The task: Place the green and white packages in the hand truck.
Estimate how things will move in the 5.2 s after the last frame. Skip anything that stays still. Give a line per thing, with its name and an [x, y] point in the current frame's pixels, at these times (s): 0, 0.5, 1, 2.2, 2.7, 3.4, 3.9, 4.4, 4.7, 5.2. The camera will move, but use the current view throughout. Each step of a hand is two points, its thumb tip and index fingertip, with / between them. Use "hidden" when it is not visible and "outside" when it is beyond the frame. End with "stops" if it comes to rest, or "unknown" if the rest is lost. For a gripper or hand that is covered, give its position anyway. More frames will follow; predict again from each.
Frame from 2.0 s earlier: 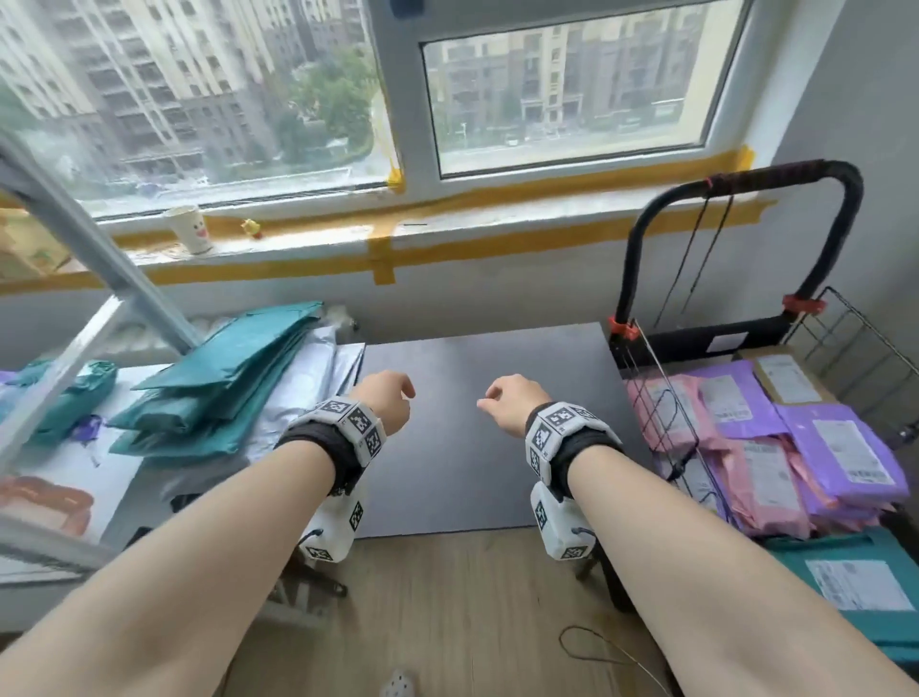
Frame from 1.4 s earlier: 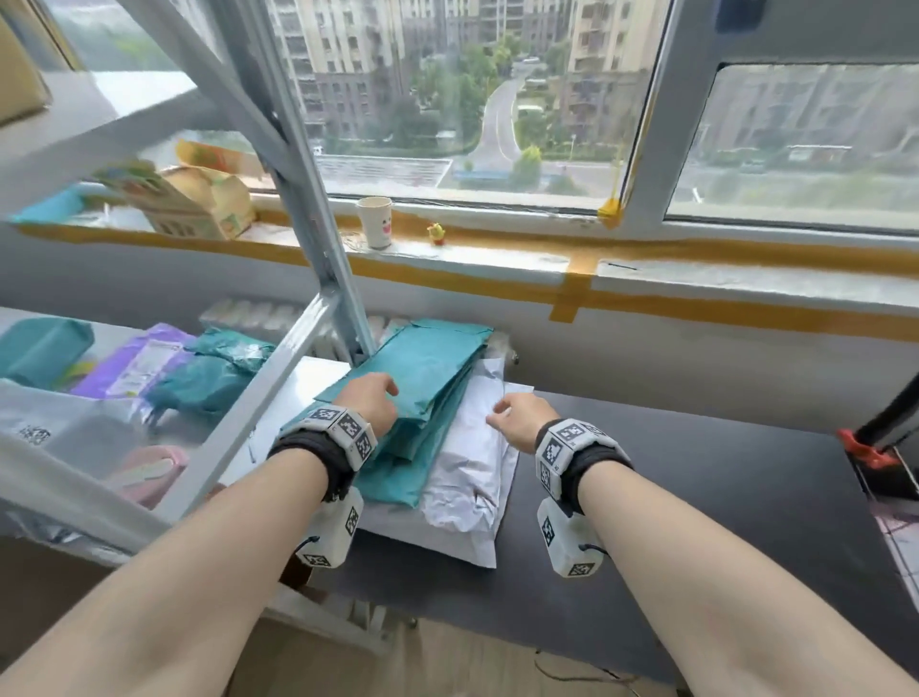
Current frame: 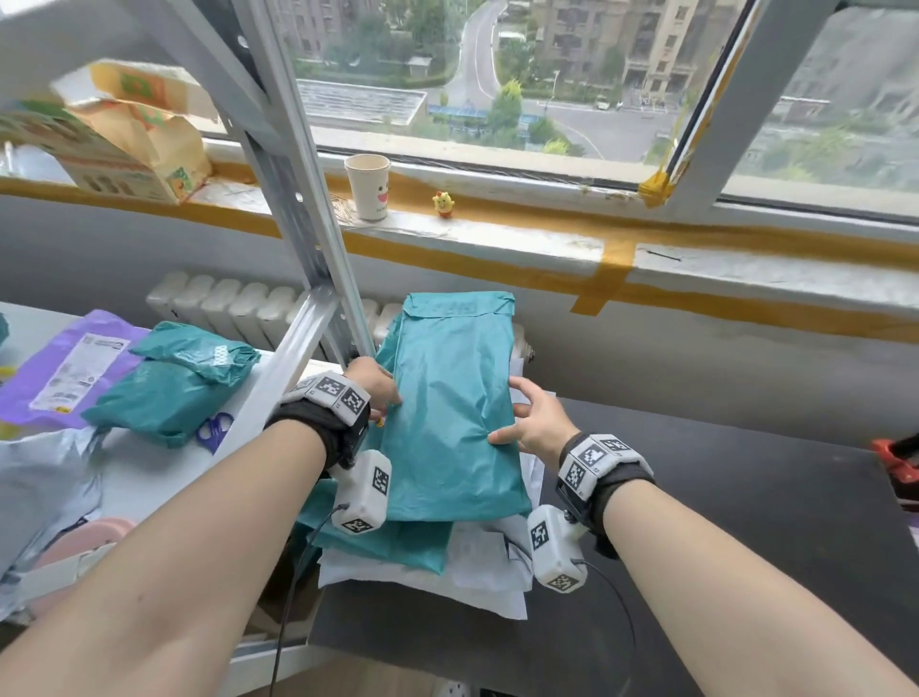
long plain teal mailer: [448, 405] [624, 415] outside outside outside outside outside stops
left hand: [399, 400]/[401, 385] [557, 403]/[570, 377] outside outside outside outside outside [903, 610]/[882, 589] [596, 535]/[591, 516] [352, 439]/[360, 420]
right hand: [492, 444]/[497, 385] [659, 494]/[687, 434] outside outside outside outside outside outside [721, 558]/[713, 507] [455, 449]/[473, 421]

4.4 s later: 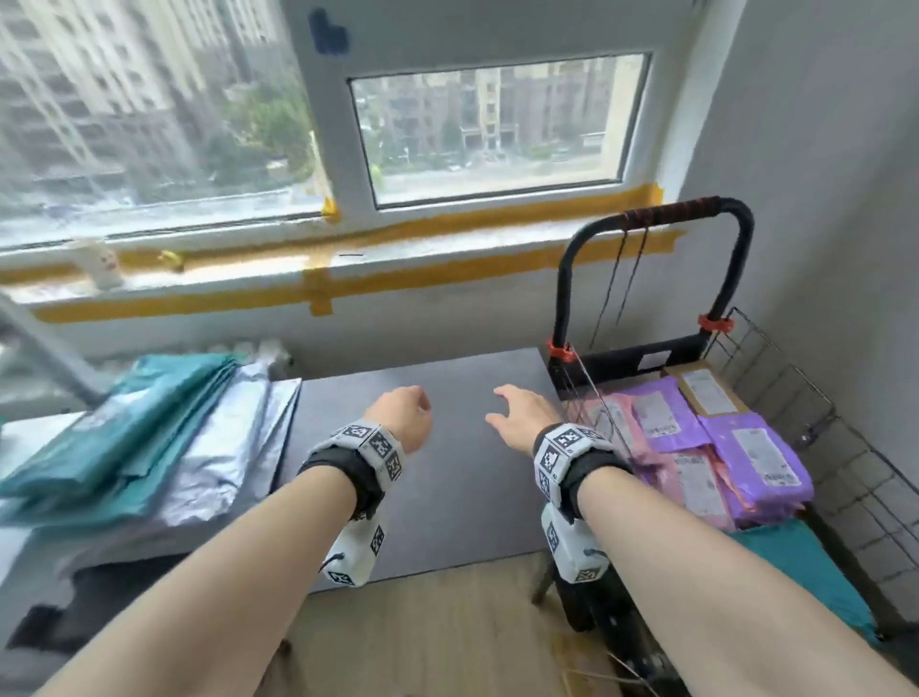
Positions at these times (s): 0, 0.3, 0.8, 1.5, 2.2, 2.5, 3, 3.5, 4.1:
crumpled teal mailer with torn label: [122, 417] [122, 417] [122, 417] [122, 418] [170, 398] [292, 403] [578, 443] [773, 478] [772, 525]
left hand: [423, 407]/[428, 404] [217, 430]/[229, 424] [48, 440]/[67, 429] [75, 454]/[44, 455] [115, 441]/[124, 431] [236, 433]/[245, 418] [512, 445]/[525, 430] [694, 456]/[714, 447] [716, 492]/[719, 494]
right hand: [488, 412]/[496, 389] [308, 416]/[321, 392] [145, 422]/[174, 403] [125, 425]/[160, 415] [217, 419]/[247, 393] [338, 433]/[366, 410] [610, 501]/[637, 473] [774, 546]/[814, 540] [755, 554]/[796, 590]

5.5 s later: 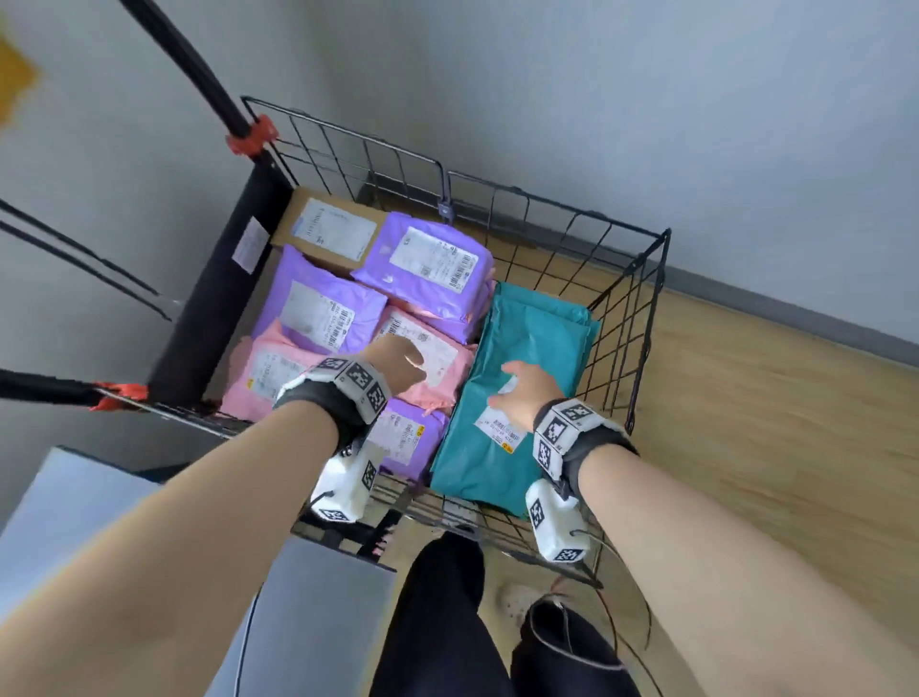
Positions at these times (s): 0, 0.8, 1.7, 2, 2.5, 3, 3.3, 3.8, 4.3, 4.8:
flat teal mailer with white label: outside outside outside outside outside outside outside outside [433, 413] [509, 370]
left hand: [420, 370]/[419, 361] outside outside outside outside outside outside outside [362, 449]/[362, 410] [457, 393]/[461, 372]
right hand: [492, 397]/[503, 365] outside outside outside outside outside outside outside/[225, 683] [464, 466]/[515, 360] [518, 409]/[574, 366]

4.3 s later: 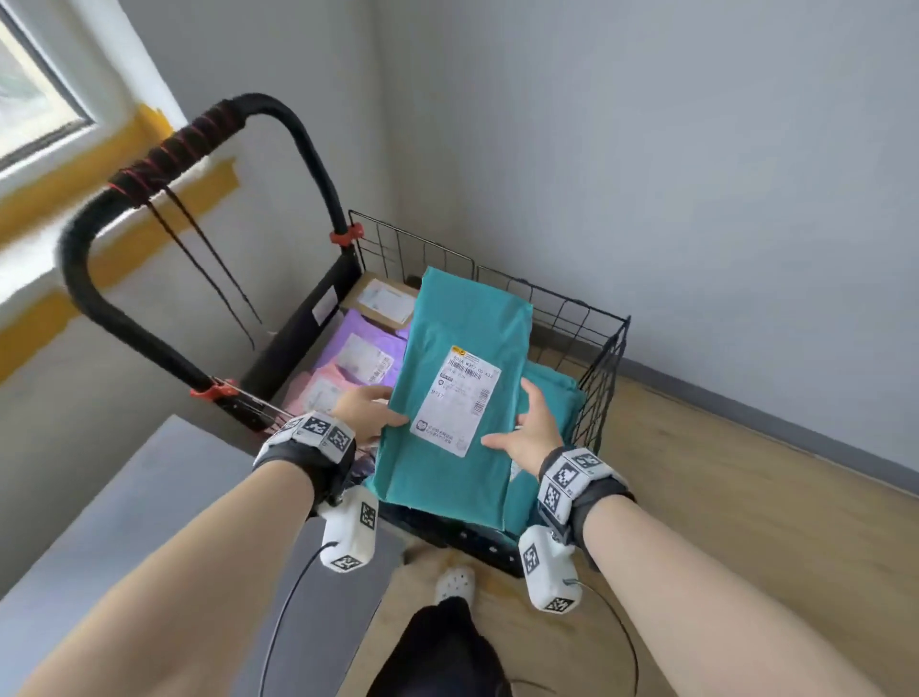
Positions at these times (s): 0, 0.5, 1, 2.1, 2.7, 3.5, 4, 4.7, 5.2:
flat teal mailer with white label: [457, 395] [510, 407] [511, 430] [531, 439] stops
left hand: [404, 420]/[406, 398] [468, 421]/[472, 409] [472, 444]/[473, 442] [332, 458]/[338, 445] outside unknown
right hand: [473, 442]/[514, 377] [514, 436]/[560, 411] [513, 469]/[548, 436] [429, 432]/[417, 412] outside outside outside outside outside

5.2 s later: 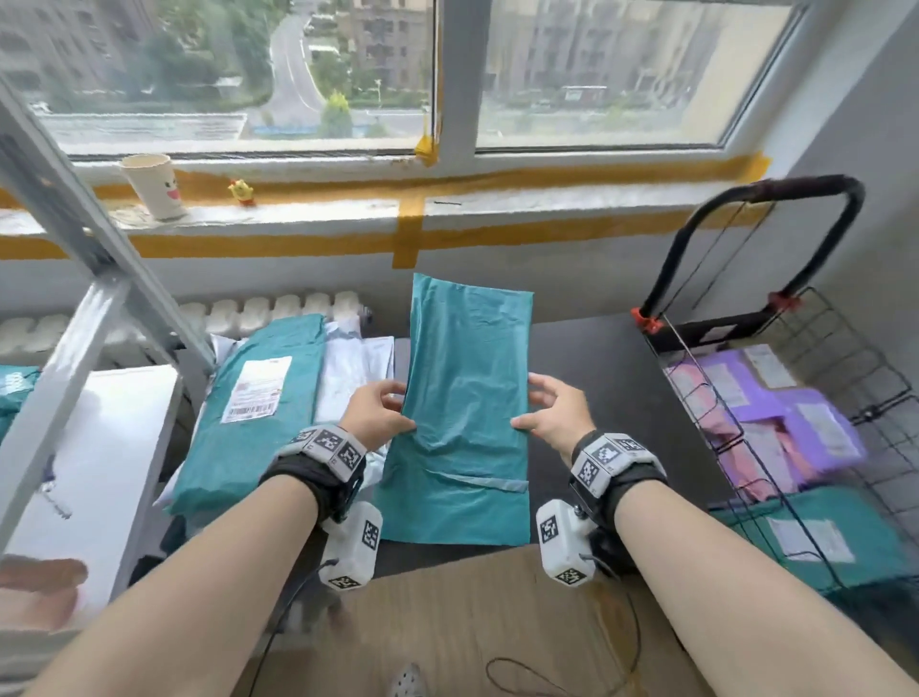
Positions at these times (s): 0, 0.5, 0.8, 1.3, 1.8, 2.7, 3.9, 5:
creased plain teal mailer: [462, 412] [745, 499] [866, 506] [874, 438] [773, 405] [753, 405] stops
tapered teal mailer with barcode label: [256, 410] [256, 410] [256, 410] [256, 410] [256, 410] [256, 410] [256, 410] [284, 419]
left hand: [407, 432]/[411, 400] [691, 504]/[687, 471] [818, 504]/[814, 475] [831, 432]/[822, 415] [753, 419]/[739, 407] [784, 416]/[761, 406] [520, 577]/[498, 573] [208, 425]/[197, 424]
right hand: [514, 426]/[525, 380] [800, 519]/[804, 471] outside [912, 446]/[913, 404] [805, 416]/[782, 388] [834, 414]/[801, 402] [575, 503]/[544, 475] [298, 410]/[312, 377]

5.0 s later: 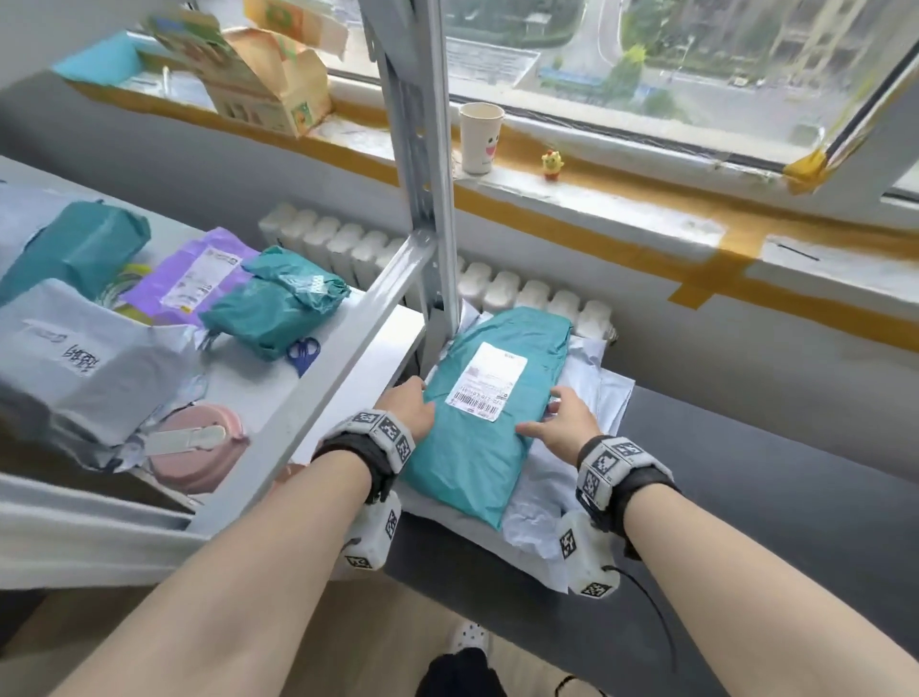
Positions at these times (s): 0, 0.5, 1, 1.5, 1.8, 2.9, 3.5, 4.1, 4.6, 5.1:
tapered teal mailer with barcode label: [485, 410] [501, 412] [778, 587] outside outside outside outside outside stops
left hand: [433, 400]/[423, 389] [452, 406]/[448, 401] [669, 561]/[660, 514] outside outside outside outside outside outside outside
right hand: [516, 431]/[540, 397] [543, 452]/[568, 405] [804, 666]/[850, 580] outside outside outside outside outside outside outside

